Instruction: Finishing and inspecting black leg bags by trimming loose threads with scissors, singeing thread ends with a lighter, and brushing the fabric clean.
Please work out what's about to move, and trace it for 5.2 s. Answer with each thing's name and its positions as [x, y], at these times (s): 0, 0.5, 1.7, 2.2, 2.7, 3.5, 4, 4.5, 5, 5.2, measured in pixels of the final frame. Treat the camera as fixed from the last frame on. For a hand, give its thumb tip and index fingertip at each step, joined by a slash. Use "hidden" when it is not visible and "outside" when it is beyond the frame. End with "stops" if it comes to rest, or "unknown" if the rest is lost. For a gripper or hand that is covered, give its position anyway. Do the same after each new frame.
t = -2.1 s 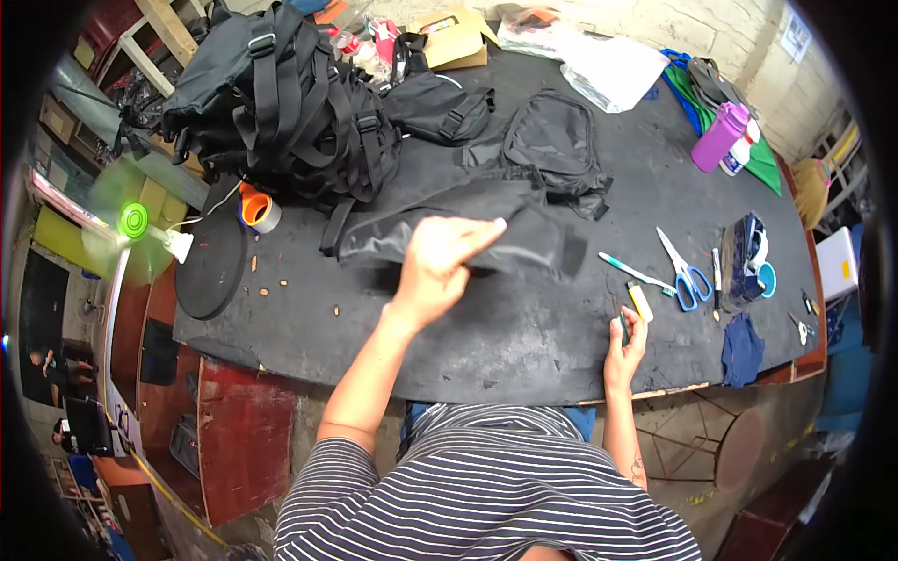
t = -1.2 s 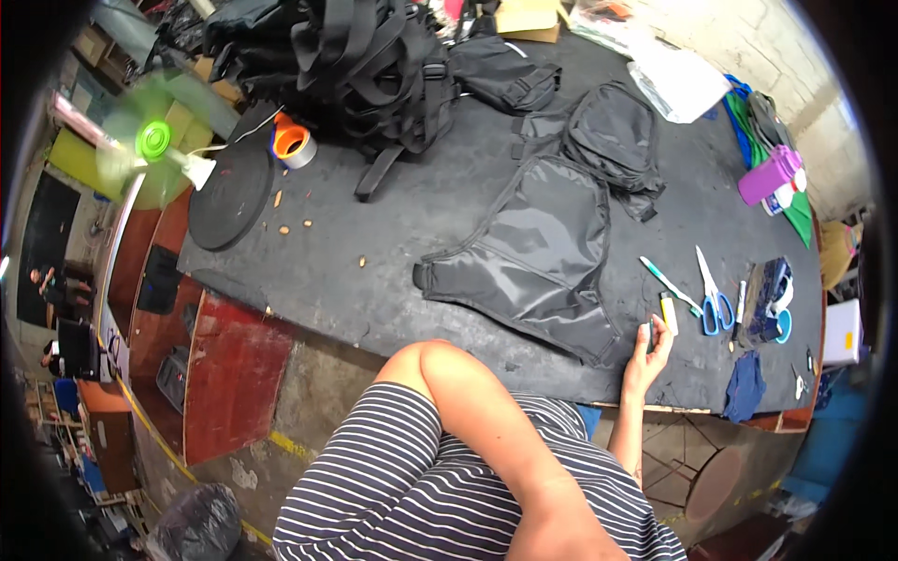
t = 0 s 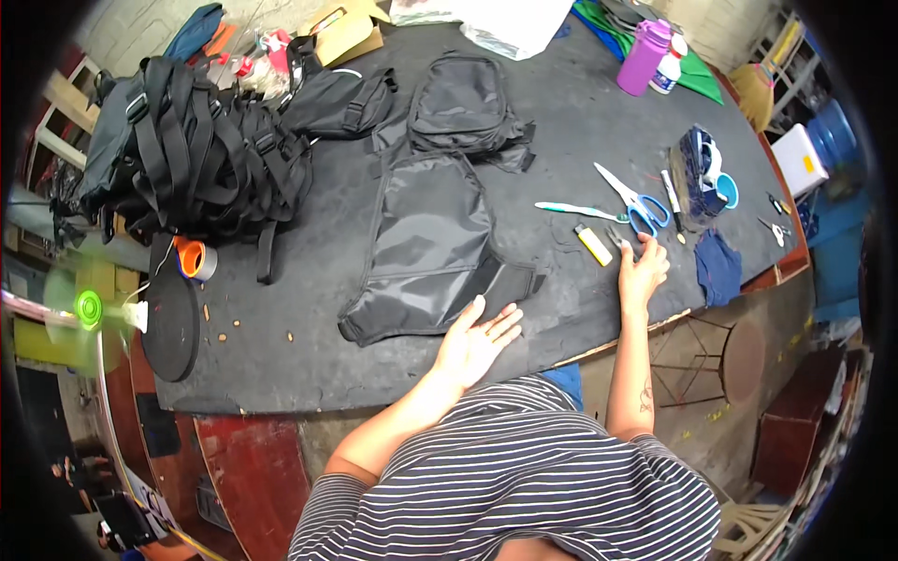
black leg bag: [428, 250] [422, 249] [376, 193] [373, 195] [379, 201] [378, 203] [376, 204] [379, 205] stops
black leg bag: [457, 112] [456, 106] [517, 97] stops
blue-handled scissors: [634, 203] [634, 203] [634, 203] [632, 202] [544, 284] [505, 302] [506, 303] [529, 273] [538, 297] [531, 292]
left hand: [473, 300]/[502, 306] [461, 303]/[481, 306] [426, 266]/[445, 262] [432, 261]/[437, 262] [461, 247]/[457, 241] [469, 249]/[466, 242] [468, 249]/[465, 242] [452, 260]/[466, 260] [465, 291]/[465, 296] [466, 291]/[467, 296]
right hand: [628, 248]/[642, 237] [491, 173]/[485, 135] [628, 246]/[632, 241] [647, 227]/[656, 212] [540, 318]/[536, 300] [501, 314]/[502, 323] [492, 319]/[506, 330] [524, 290]/[526, 304] [547, 314]/[572, 314] [538, 308]/[569, 307]

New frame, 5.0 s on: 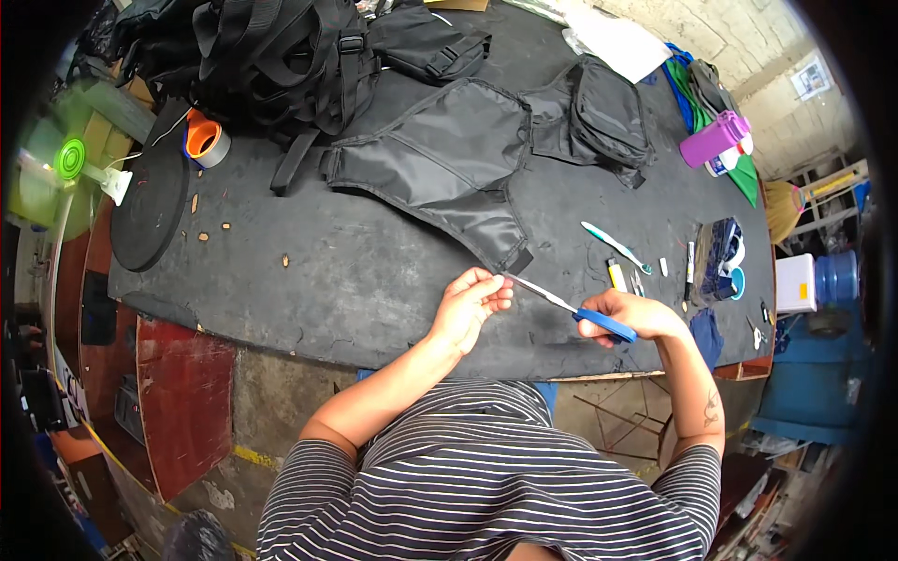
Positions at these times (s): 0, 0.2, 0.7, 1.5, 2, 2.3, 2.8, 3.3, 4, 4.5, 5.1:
black leg bag: [442, 161] [444, 162] [442, 163] [451, 169] [446, 170] [450, 169] [448, 175] [448, 174] [448, 175] [447, 180] [443, 186]
blue-handled scissors: [577, 311] [573, 304] [561, 292] [599, 350] [558, 325] [568, 325] [569, 321] [564, 321] [584, 330] [592, 328] [567, 324]
left hand: [494, 278]/[493, 283] [496, 278]/[496, 283] [496, 280]/[501, 283] [392, 165]/[369, 165] [522, 244]/[524, 247] [522, 242]/[527, 240] [517, 253]/[523, 249] [516, 255]/[525, 252] [510, 268]/[513, 273] [498, 288]/[503, 291] [488, 299]/[497, 299]
right hand: [578, 329]/[593, 337] [573, 321]/[593, 330] [560, 311]/[584, 315] [599, 371]/[603, 370] [549, 334]/[534, 347] [556, 332]/[540, 346] [551, 330]/[539, 341] [542, 329]/[541, 346] [595, 351]/[564, 360] [594, 345]/[597, 354] [569, 350]/[573, 351]

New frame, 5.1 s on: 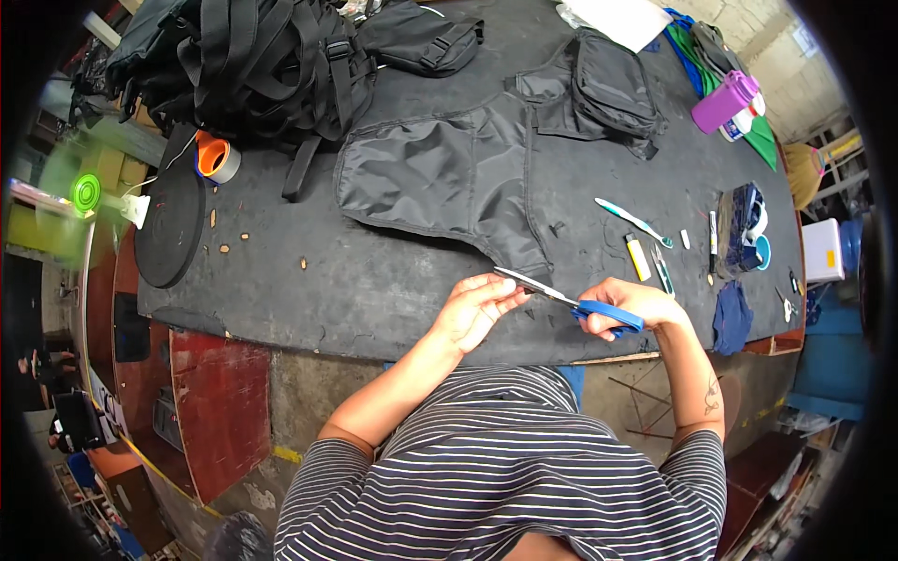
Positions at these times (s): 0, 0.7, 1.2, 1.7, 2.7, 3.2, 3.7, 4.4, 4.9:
black leg bag: [446, 175] [442, 175] [453, 192] [521, 189] [532, 188] [527, 191] [526, 197] [521, 210] [511, 176]
blue-handled scissors: [578, 304] [652, 261] [699, 275] stops
left hand: [503, 284]/[512, 284] [467, 250]/[484, 264] [506, 247]/[510, 267] [362, 162]/[370, 149] [399, 159]/[378, 126] [538, 196]/[514, 206] [521, 227]/[489, 241] [514, 180]/[508, 152] [552, 224]/[559, 195]
right hand: [586, 332]/[592, 333] [646, 281]/[656, 279] [636, 266]/[659, 209] [607, 218]/[612, 180] [624, 212]/[609, 194] [576, 206]/[590, 165] [591, 202]/[606, 190] [577, 232]/[581, 187] [570, 221]/[560, 210]

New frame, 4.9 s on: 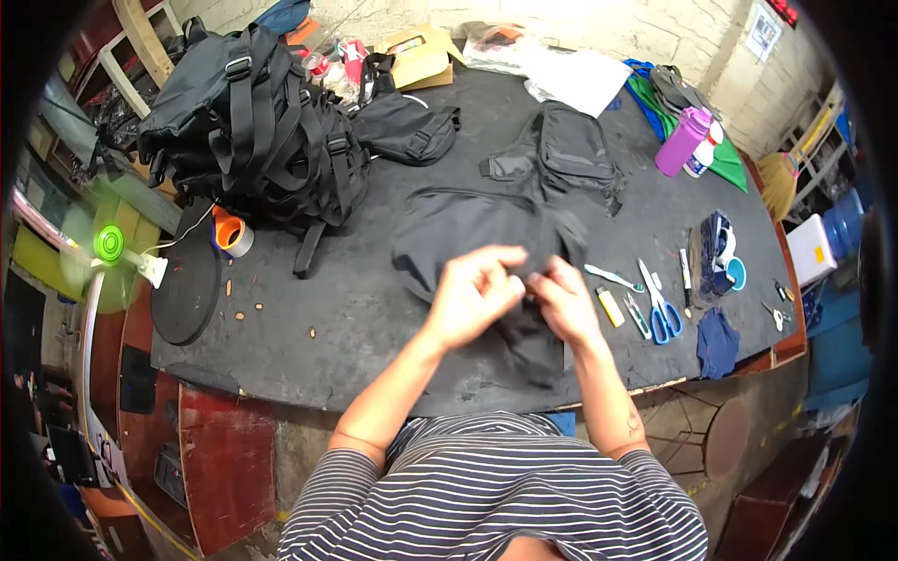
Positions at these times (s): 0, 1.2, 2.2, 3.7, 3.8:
black leg bag: [484, 252] [532, 308] [495, 310] [511, 388] [501, 346]
left hand: [517, 289]/[522, 264] [460, 277]/[472, 252] [472, 230]/[461, 258] [524, 359]/[531, 340] [539, 341]/[544, 318]
right hand: [540, 285]/[530, 277] [547, 309]/[533, 308] [458, 255]/[460, 246] [465, 303]/[472, 316] [465, 295]/[460, 298]

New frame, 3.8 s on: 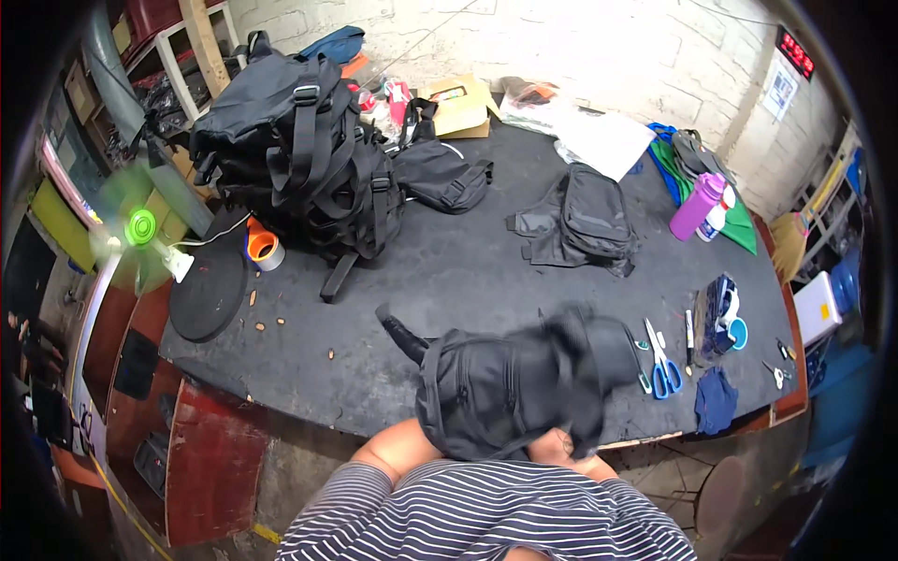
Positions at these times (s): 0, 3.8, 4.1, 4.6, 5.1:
black leg bag: [512, 386] [515, 314] [456, 345] [468, 368] [502, 366]
right hand: [482, 336]/[477, 339] [609, 307]/[590, 313] [552, 433]/[539, 434] [520, 325]/[532, 319] [543, 284]/[533, 287]

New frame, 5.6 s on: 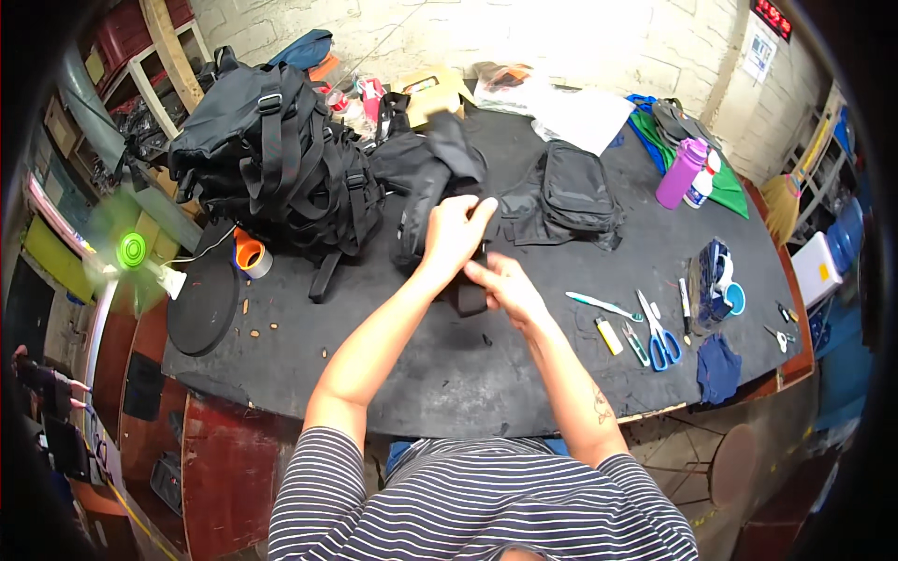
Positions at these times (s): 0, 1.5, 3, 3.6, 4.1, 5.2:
black leg bag: [442, 217] [477, 257] [470, 263] [469, 279] [516, 272] [482, 278]
left hand: [492, 203]/[471, 220] [489, 234]/[483, 242] [454, 195]/[442, 223] [422, 200]/[414, 226] [535, 195]/[522, 201] [488, 193]/[464, 166]
right hand: [469, 264]/[481, 265] [521, 262]/[539, 261] [495, 269]/[489, 287] [530, 343]/[532, 351] [554, 164]/[553, 129] [528, 243]/[523, 253]

